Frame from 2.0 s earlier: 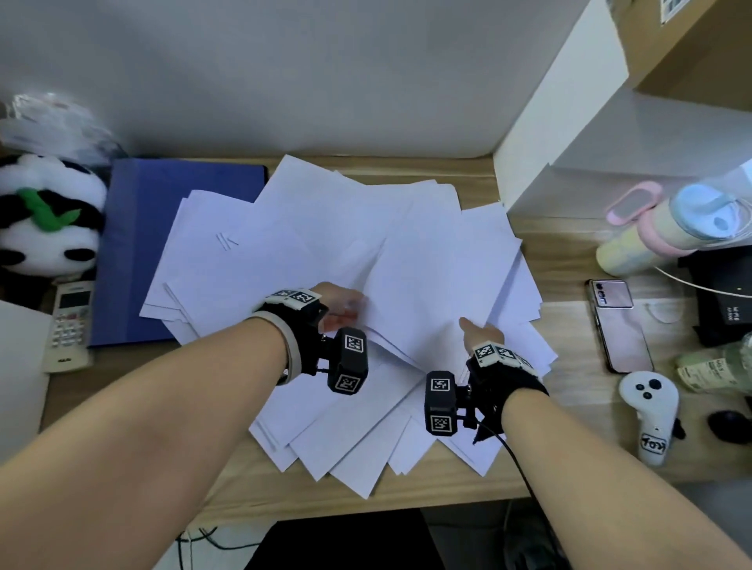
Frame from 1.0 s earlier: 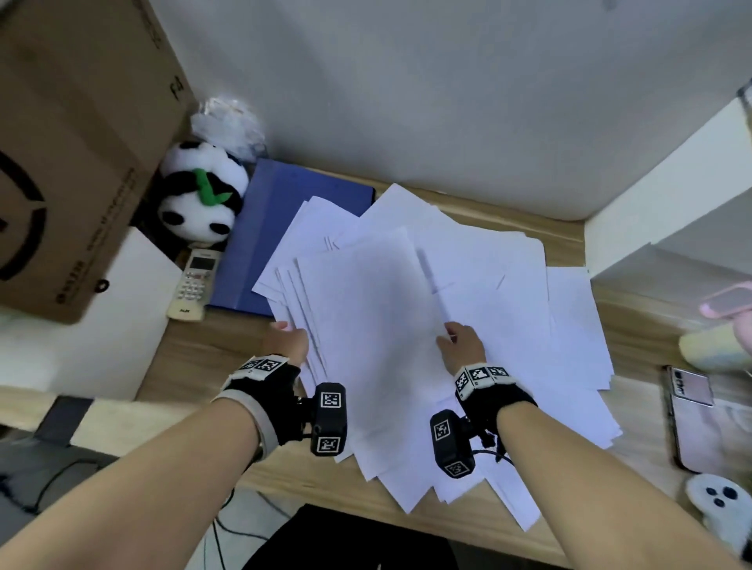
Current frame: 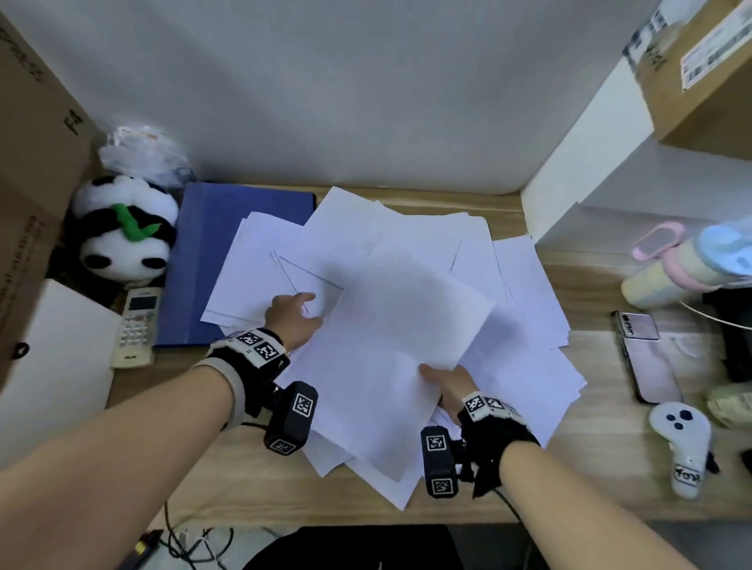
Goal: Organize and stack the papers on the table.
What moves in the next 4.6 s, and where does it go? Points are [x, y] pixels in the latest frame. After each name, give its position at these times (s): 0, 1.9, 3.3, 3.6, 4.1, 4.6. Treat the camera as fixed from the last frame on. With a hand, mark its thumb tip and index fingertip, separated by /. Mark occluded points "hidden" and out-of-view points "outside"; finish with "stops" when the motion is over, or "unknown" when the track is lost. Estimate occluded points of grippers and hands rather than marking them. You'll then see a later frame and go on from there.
stack of white paper: [388, 358] [439, 305] [378, 252] [389, 223] [382, 288] [376, 313]
left hand: [322, 318]/[312, 300] [354, 285]/[372, 278] [331, 256]/[333, 255] [342, 241]/[336, 230] [334, 296]/[339, 291] [331, 317]/[329, 316]
right hand: [415, 370]/[419, 376] [464, 294]/[461, 290] [429, 255]/[440, 233] [420, 243]/[426, 226] [430, 271]/[427, 265] [414, 293]/[431, 282]

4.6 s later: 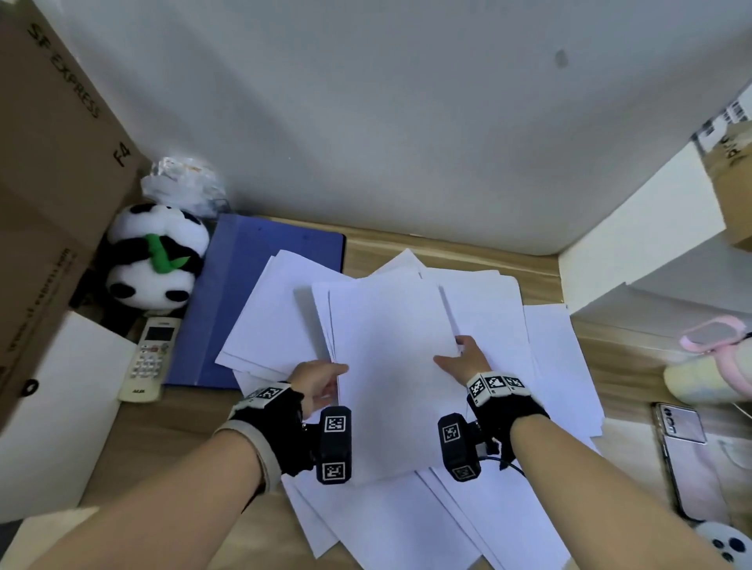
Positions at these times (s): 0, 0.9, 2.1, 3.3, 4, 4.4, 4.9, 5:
stack of white paper: [394, 374] [429, 339] [385, 419] [395, 417] [378, 413] [384, 416] [397, 423] [397, 413]
few white paper sheets: hidden hidden [496, 338] [496, 338] [479, 353] [548, 301] [433, 391] hidden
left hand: [346, 373]/[344, 374] [380, 360]/[377, 332] [340, 415]/[333, 411] [345, 424]/[348, 410] [320, 421]/[323, 404] [325, 424]/[332, 406] [319, 382]/[328, 405] [327, 387]/[327, 406]
right hand: [436, 356]/[454, 343] [470, 358]/[463, 350] [509, 418]/[520, 408] [452, 384]/[449, 386] [503, 381]/[519, 383] [602, 354]/[592, 352] [484, 412]/[481, 397] [464, 435]/[464, 418]

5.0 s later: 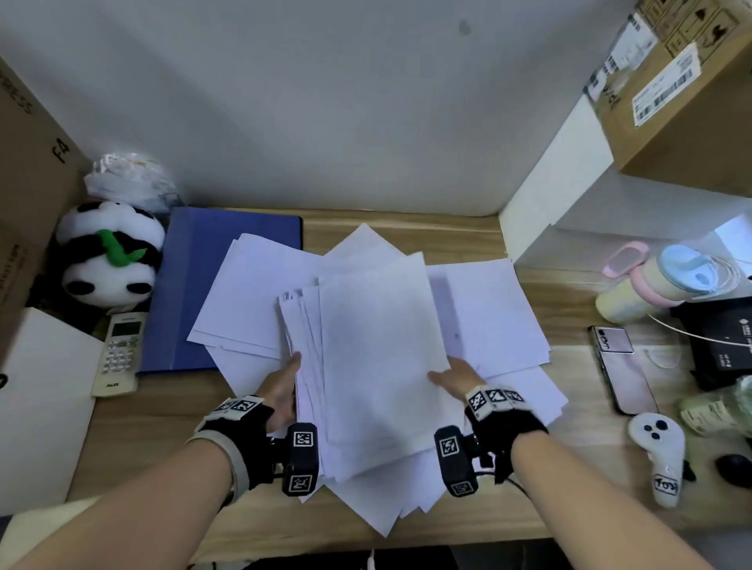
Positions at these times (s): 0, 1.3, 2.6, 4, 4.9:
stack of white paper: [370, 367] [412, 353] [433, 362] [416, 294] [405, 275]
bundle of white paper sheets: [244, 296] [276, 291] hidden hidden hidden
left hand: [301, 351]/[305, 373] [291, 331]/[292, 336] [305, 346]/[307, 340] [366, 313]/[364, 294] [351, 295]/[354, 293]
right hand: [432, 374]/[431, 362] [465, 363]/[471, 360] [480, 380]/[485, 370] [448, 319]/[463, 296] [451, 295]/[447, 295]

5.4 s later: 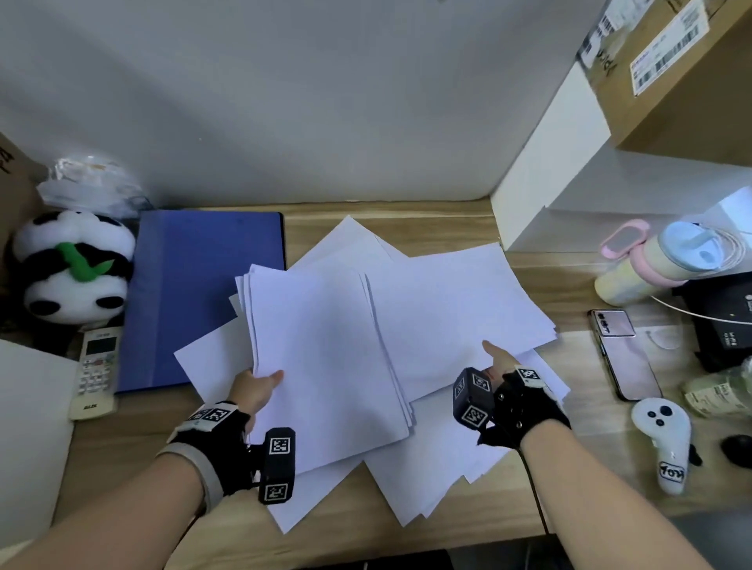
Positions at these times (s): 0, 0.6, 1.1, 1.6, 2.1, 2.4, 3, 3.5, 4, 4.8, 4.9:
stack of white paper: [323, 364] [279, 334] [252, 356] [284, 380] [306, 377] [325, 397] [356, 387] [392, 303] [407, 293] [479, 338] [479, 334]
few white paper sheets: [458, 315] [488, 254] hidden hidden hidden hidden hidden hidden hidden hidden hidden
pair of white paper sheets: hidden hidden hidden [331, 263] [331, 263] [331, 263] [331, 263] [331, 263] [331, 263] [334, 304] [330, 300]
left hand: [281, 373]/[273, 373] [247, 357]/[247, 359] [219, 388]/[230, 387] [246, 402]/[248, 397] [265, 390]/[258, 392] [280, 403]/[267, 407] [316, 390]/[307, 374] [338, 333]/[336, 312] [360, 327]/[362, 315] [317, 369]/[317, 375] [316, 368]/[317, 373]
right hand: [479, 343]/[481, 356] [533, 290]/[525, 288] [432, 336]/[425, 330] [348, 362]/[343, 365] [440, 370]/[446, 346] [431, 366]/[445, 362] [411, 369]/[410, 362] [421, 318]/[432, 312] [444, 313]/[450, 315] [512, 345]/[533, 356] [500, 348]/[523, 357]

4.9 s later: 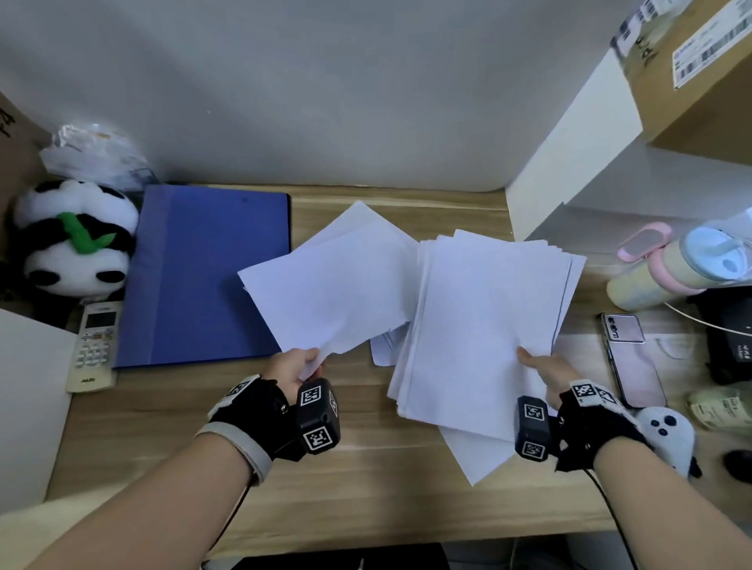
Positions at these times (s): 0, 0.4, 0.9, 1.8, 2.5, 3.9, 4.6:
stack of white paper: [484, 331] [466, 330] [386, 326] [393, 369] [391, 375] [385, 389] [394, 380]
pair of white paper sheets: [335, 288] [306, 251] hidden hidden hidden hidden hidden
white paper sheet: [469, 292] [469, 292] [469, 292] [469, 292] [457, 287] [404, 333] hidden
left hand: [316, 356]/[317, 360] [286, 310]/[284, 310] [366, 390]/[372, 392] [339, 393]/[343, 376] [333, 379]/[332, 376] [321, 356]/[317, 367] [360, 376]/[340, 380]
right hand: [505, 347]/[528, 357] [489, 355]/[484, 362] [424, 346]/[428, 353] [490, 343]/[506, 330] [477, 298]/[475, 290] [439, 348]/[442, 340] [449, 385]/[452, 393]

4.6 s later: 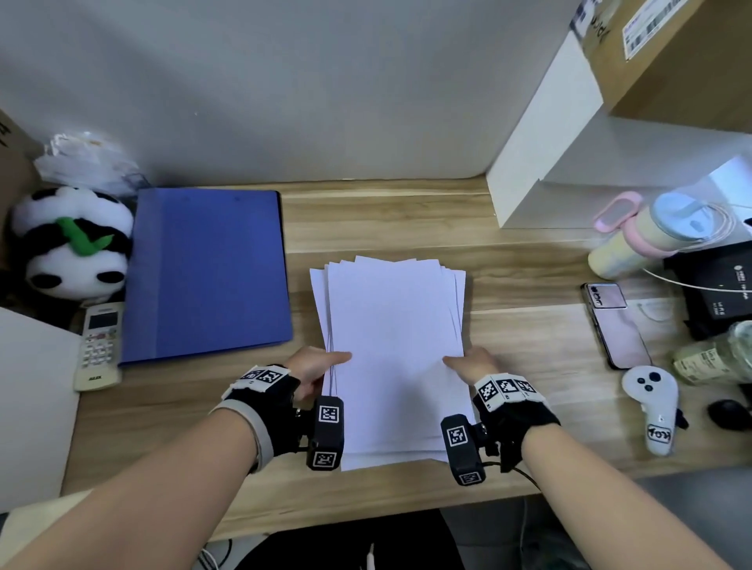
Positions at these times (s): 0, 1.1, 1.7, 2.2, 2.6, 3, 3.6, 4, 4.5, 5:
stack of white paper: [391, 358] [411, 269] [410, 269] [403, 260] [420, 224] [406, 281] [395, 372] [398, 373] [400, 359] [414, 323]
left hand: [358, 355]/[339, 362] [358, 294]/[352, 274] [369, 273]/[364, 241] [359, 257]/[358, 232] [343, 305]/[336, 295] [346, 317]/[347, 306] [329, 376]/[317, 375] [342, 373]/[316, 375] [338, 377]/[344, 369] [350, 339]/[340, 310]
right hand: [444, 359]/[448, 367] [445, 288]/[450, 272] [449, 266]/[459, 249] [440, 271]/[446, 245] [452, 249]/[458, 235] [448, 295]/[437, 296] [485, 353]/[490, 362] [474, 361]/[474, 363] [459, 345]/[468, 342] [471, 326]/[469, 324]

